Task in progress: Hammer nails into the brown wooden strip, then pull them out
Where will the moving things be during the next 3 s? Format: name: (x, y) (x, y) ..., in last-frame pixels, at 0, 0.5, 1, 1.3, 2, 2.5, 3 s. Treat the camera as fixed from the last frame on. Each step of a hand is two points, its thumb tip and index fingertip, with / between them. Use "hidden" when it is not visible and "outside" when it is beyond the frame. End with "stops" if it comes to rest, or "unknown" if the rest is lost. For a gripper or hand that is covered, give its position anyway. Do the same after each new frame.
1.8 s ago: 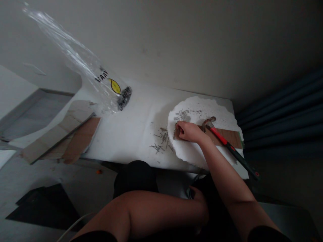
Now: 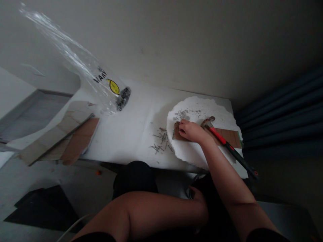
small metal nail: (179, 131) (180, 132) (181, 131) (181, 130) (180, 128) (179, 120) (179, 133)
left hand: (209, 228)/(201, 215) (206, 231)/(201, 215) (206, 235)/(199, 220) (196, 233)/(198, 219) unknown
right hand: (180, 131)/(181, 133) (182, 131)/(181, 133) (181, 132)/(180, 133) (182, 130)/(182, 132) (181, 129)/(182, 131) (179, 123)/(178, 123) (180, 131)/(180, 132)

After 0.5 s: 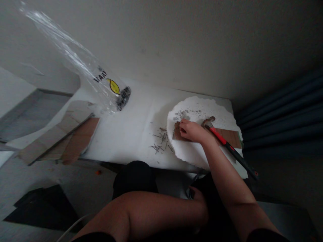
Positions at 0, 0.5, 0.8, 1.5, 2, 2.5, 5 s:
small metal nail: (180, 132) (181, 131) (182, 130) (180, 128) (179, 120) (179, 133) hidden
left hand: (206, 231)/(201, 215) (205, 235)/(199, 220) (196, 233)/(198, 219) unknown
right hand: (182, 131)/(181, 133) (181, 132)/(180, 133) (182, 130)/(182, 132) (181, 128)/(182, 131) (179, 123)/(178, 123) (181, 131)/(180, 132) (171, 136)/(171, 136)

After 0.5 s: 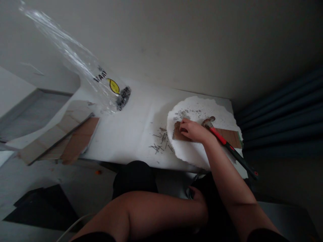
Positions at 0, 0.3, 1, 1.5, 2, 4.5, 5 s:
small metal nail: (181, 131) (182, 130) (180, 128) (179, 120) (179, 133) hidden hidden
small metal nail: hidden hidden hidden hidden hidden (169, 136) (178, 133)
left hand: (205, 235)/(199, 220) (196, 233)/(198, 219) unknown
right hand: (181, 132)/(180, 132) (182, 130)/(182, 132) (181, 128)/(182, 131) (179, 123)/(178, 123) (181, 131)/(180, 132) (171, 135)/(171, 136) (180, 132)/(178, 131)

